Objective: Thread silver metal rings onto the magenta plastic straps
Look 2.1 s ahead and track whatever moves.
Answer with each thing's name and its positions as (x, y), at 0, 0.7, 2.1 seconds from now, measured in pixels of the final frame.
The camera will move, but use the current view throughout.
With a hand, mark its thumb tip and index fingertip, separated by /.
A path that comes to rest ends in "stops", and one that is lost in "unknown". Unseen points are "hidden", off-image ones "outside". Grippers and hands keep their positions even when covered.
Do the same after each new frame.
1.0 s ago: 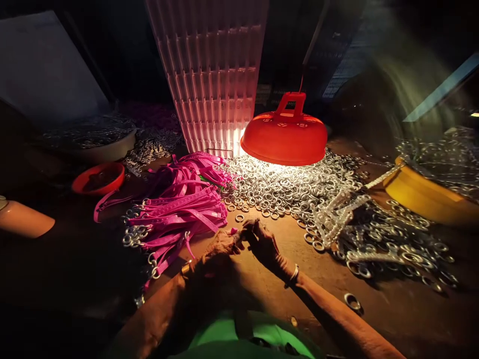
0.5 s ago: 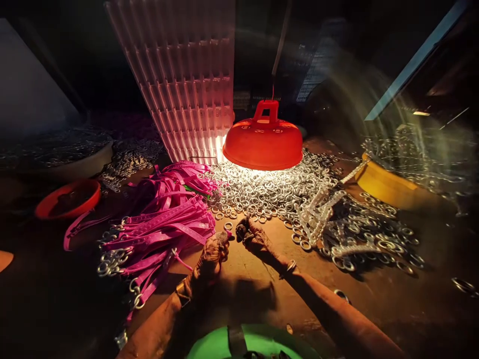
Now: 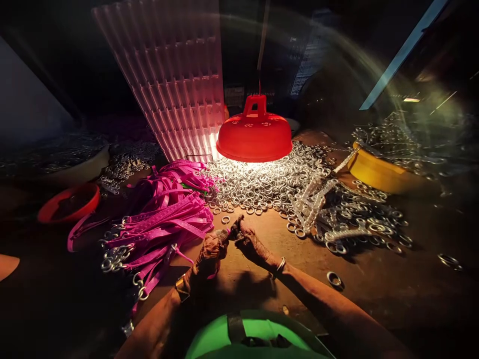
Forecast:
magenta plastic strap: (217, 261) (203, 278) (184, 294)
silver metal ring: (234, 229) (227, 239) (239, 292)
left hand: (228, 238)/(223, 242) (225, 247)/(221, 250) (240, 306)/(236, 322)
right hand: (235, 235)/(236, 233) (229, 246)/(229, 246) (242, 321)/(244, 308)

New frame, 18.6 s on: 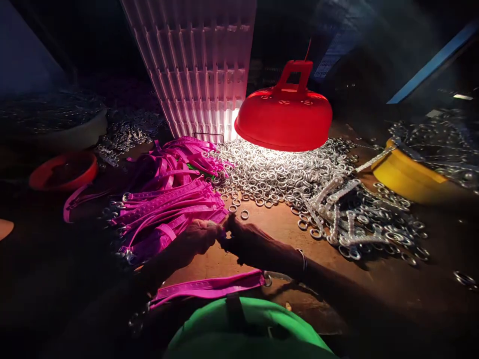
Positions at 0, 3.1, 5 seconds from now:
magenta plastic strap: hidden (212, 231) (204, 248)
silver metal ring: hidden (322, 177) (229, 217)
left hand: (223, 228)/(214, 240) (220, 212)/(223, 208) (219, 222)/(222, 223)
right hand: (224, 242)/(222, 233) (315, 182)/(315, 173) (237, 219)/(228, 215)

